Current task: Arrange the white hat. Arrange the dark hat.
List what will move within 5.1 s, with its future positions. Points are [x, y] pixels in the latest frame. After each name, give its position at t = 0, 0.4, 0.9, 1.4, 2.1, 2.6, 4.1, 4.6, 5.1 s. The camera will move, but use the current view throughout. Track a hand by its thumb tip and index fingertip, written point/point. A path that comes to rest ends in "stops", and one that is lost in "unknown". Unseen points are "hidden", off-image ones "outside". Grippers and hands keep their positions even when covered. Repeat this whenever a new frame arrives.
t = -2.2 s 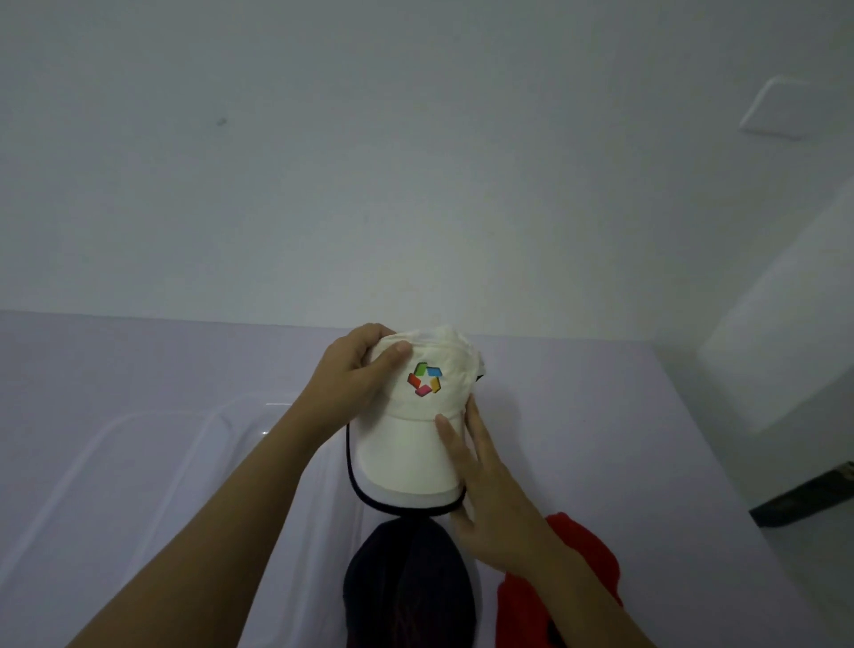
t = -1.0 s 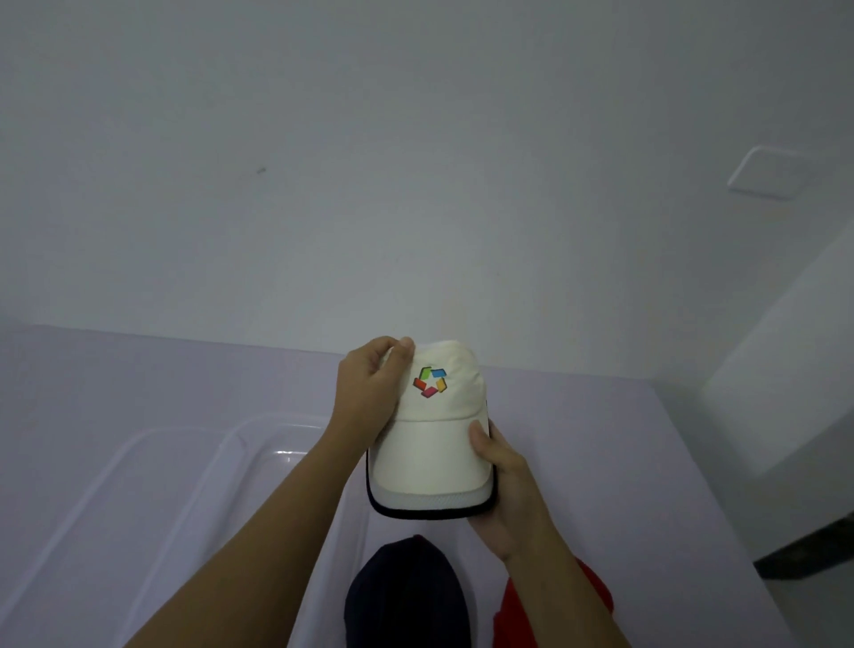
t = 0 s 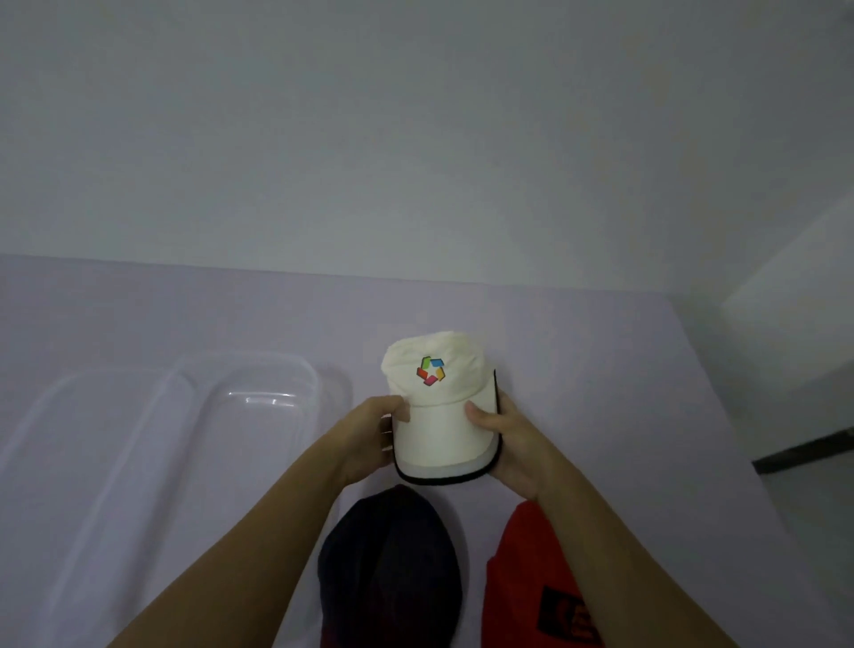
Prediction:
white cap with colorful logo: [442, 406] [449, 414] [443, 420] [438, 425] [440, 416] [441, 408] stops
dark navy cap with maroon brim: [391, 585] [391, 585] [391, 585] [391, 585] [391, 585] [391, 585] [391, 612] [390, 608] [397, 610]
left hand: [411, 418]/[421, 405] [435, 410]/[419, 398] [406, 373]/[402, 350] [419, 362]/[415, 374] [426, 385]/[418, 383] [427, 409]/[408, 385] [363, 496]/[371, 516] [364, 487]/[362, 523] [362, 486]/[356, 525]
right hand: [454, 405]/[456, 380] [472, 414]/[467, 408] [481, 389]/[487, 357] [456, 373]/[463, 369] [452, 410]/[467, 372] [453, 422]/[470, 385] [427, 507]/[428, 515] [432, 495]/[421, 527] [435, 494]/[425, 529]

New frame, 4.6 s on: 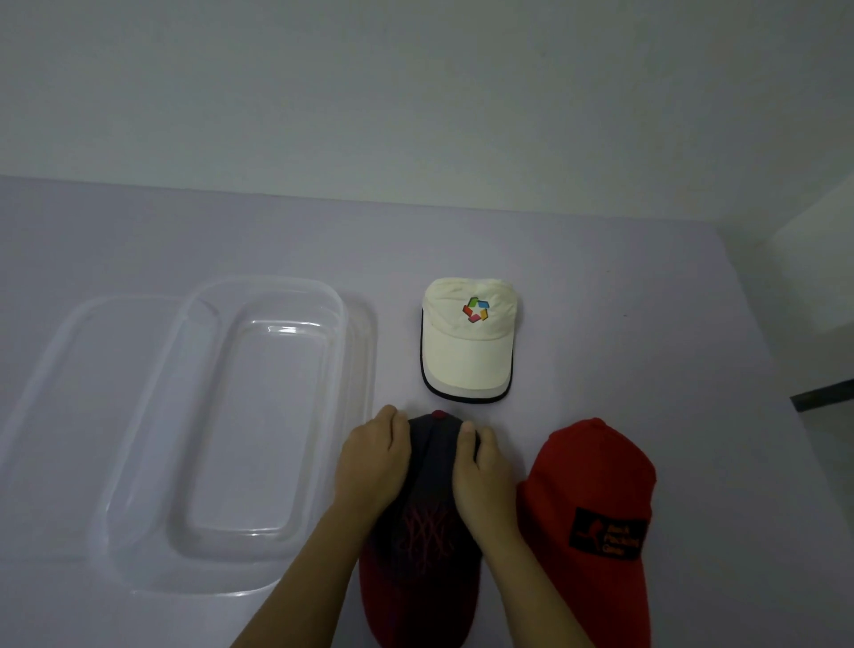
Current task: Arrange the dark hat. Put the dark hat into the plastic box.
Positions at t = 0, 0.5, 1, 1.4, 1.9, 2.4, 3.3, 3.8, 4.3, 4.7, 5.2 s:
dark navy cap with maroon brim: [423, 524] [429, 526] [432, 525] [436, 555] [248, 481] [225, 459] [241, 445] [241, 445] [241, 445] [241, 445] [245, 465]
red cap with black patch: [594, 532] [594, 532] [594, 532] [594, 532] [594, 532] [594, 532] [594, 532] [587, 539] [586, 556] [502, 475] [102, 249]
left hand: [395, 413]/[395, 447] [393, 413]/[389, 448] [438, 477]/[437, 435] [422, 524]/[434, 479] [203, 433]/[257, 396] [224, 422]/[245, 412] [364, 363]/[354, 313] [592, 496]/[559, 453] [591, 516]/[589, 469] [480, 441]/[495, 396] [67, 237]/[116, 186]
right hand: [464, 422]/[453, 452] [467, 421]/[456, 454] [489, 410]/[462, 411] [494, 392]/[476, 415] [372, 356]/[348, 368] [304, 478]/[327, 445] [447, 428]/[463, 389] [618, 495]/[635, 447] [607, 493]/[615, 464] [501, 414]/[545, 376] [209, 428]/[283, 359]

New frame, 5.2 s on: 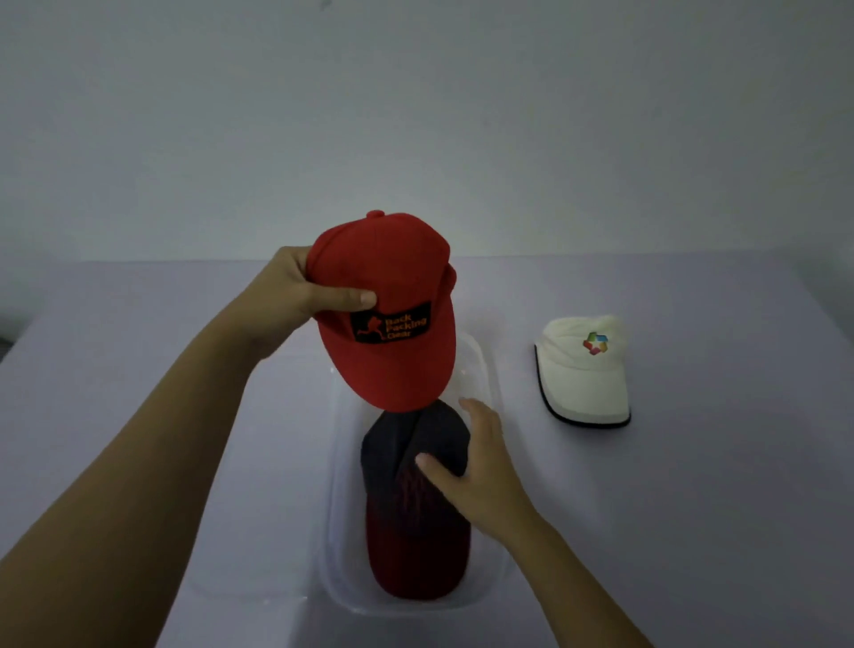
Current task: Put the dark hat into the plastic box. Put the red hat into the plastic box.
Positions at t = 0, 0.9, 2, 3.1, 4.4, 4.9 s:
white cap with colorful logo: [583, 370] [583, 370] [583, 370] [589, 375] [397, 318] [399, 286]
dark navy cap with maroon brim: [415, 497] [401, 496] [407, 485] [416, 419] [406, 492] [398, 484]
red cap with black patch: [387, 314] [415, 392] [402, 389] [402, 389] [402, 389] [395, 388]
left hand: [377, 307]/[385, 267] [402, 413]/[412, 402] [387, 338]/[392, 322] [591, 339]/[581, 337] [366, 269]/[373, 249] [381, 263]/[378, 260]
right hand: [416, 459]/[455, 397] [385, 503]/[445, 410] [436, 462]/[487, 400] [600, 411]/[623, 373] [382, 471]/[446, 362] [387, 496]/[438, 364]

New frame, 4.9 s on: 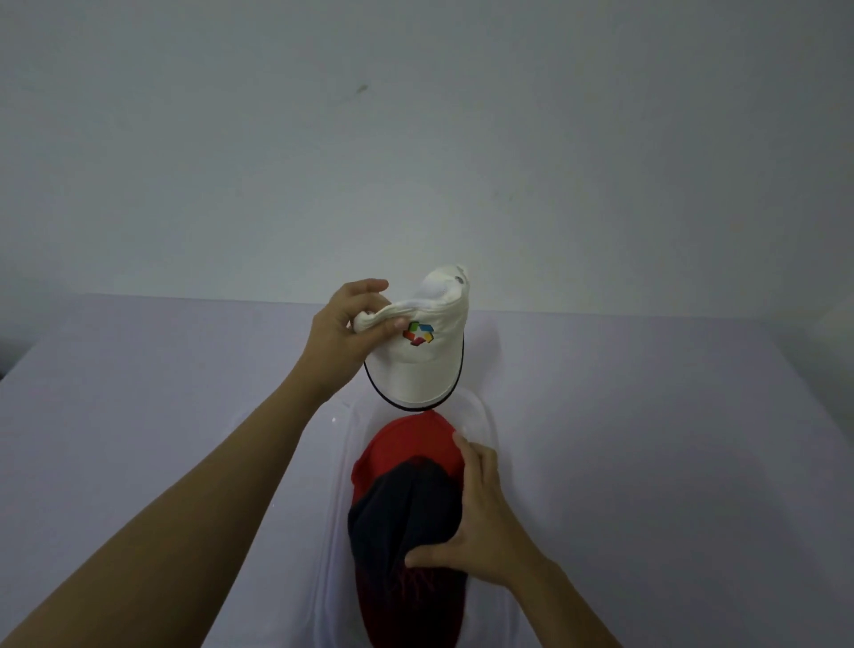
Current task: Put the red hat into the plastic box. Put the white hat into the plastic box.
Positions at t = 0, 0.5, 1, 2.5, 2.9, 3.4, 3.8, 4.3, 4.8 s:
white cap with colorful logo: [416, 347] [426, 389] [420, 428] [403, 414] stops
dark navy cap with maroon brim: [407, 550] [402, 559] [397, 570] [417, 557] stops
red cap with black patch: [404, 446] [396, 463] [390, 479] [415, 450] [413, 443] stops
left hand: [403, 327]/[399, 323] [412, 377]/[415, 360] [408, 427]/[413, 414] [398, 440]/[387, 438] [386, 430]/[385, 429] [393, 490]/[382, 459] [391, 496]/[380, 456] [342, 493]/[333, 450] [248, 535]/[164, 548]
right hand: [399, 565]/[452, 427] [396, 597]/[441, 453] [396, 621]/[438, 469] [436, 442]/[455, 448] [449, 434]/[450, 430] [410, 526]/[453, 454] [416, 515]/[441, 460] stops

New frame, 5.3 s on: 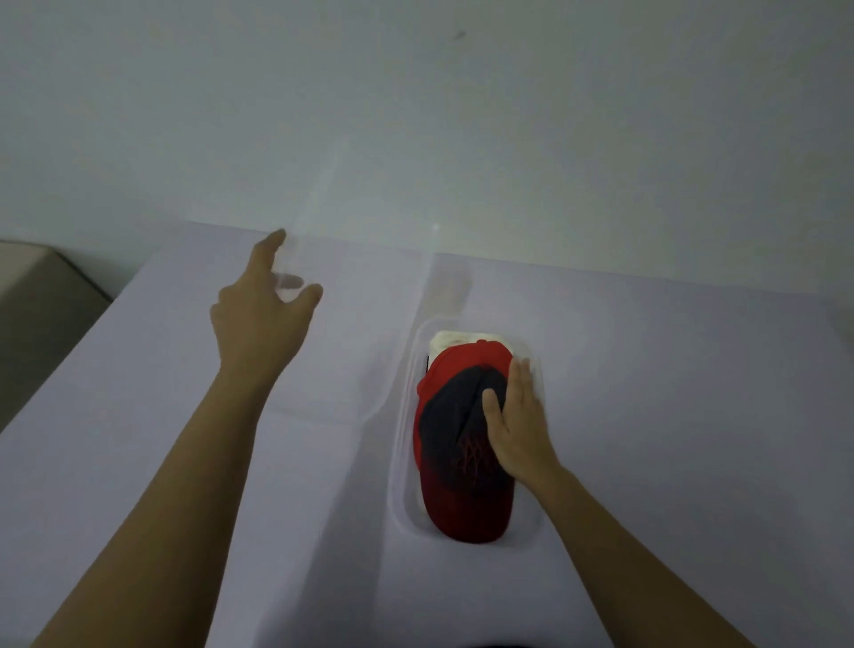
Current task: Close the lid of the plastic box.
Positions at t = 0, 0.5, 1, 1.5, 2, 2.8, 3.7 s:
white cap with colorful logo: [458, 339] [458, 339] [458, 339] [458, 339] [458, 339] [475, 288] [479, 242]
dark navy cap with maroon brim: [466, 452] [466, 452] [466, 452] [466, 452] [466, 452] [484, 388] [487, 315]
red cap with black patch: [464, 361] [464, 361] [464, 361] [464, 361] [464, 361] [488, 307] [491, 253]
clear plastic box: [470, 434] [470, 434] [470, 434] [470, 434] [470, 434] [486, 370] [489, 302]
clear plastic lid: [347, 287] [473, 420] [472, 433] [472, 431] [473, 427] [485, 366] [488, 301]
left hand: [317, 281]/[278, 229] [429, 393]/[401, 370] [433, 403]/[410, 373] [432, 404]/[414, 371] [431, 406]/[413, 375] [442, 386]/[410, 376] [455, 306]/[423, 306]
right hand: [489, 389]/[515, 357] [525, 405]/[552, 384] [523, 412]/[548, 397] [539, 410]/[545, 402] [539, 411]/[549, 400] [533, 405]/[552, 399] [527, 318]/[545, 321]

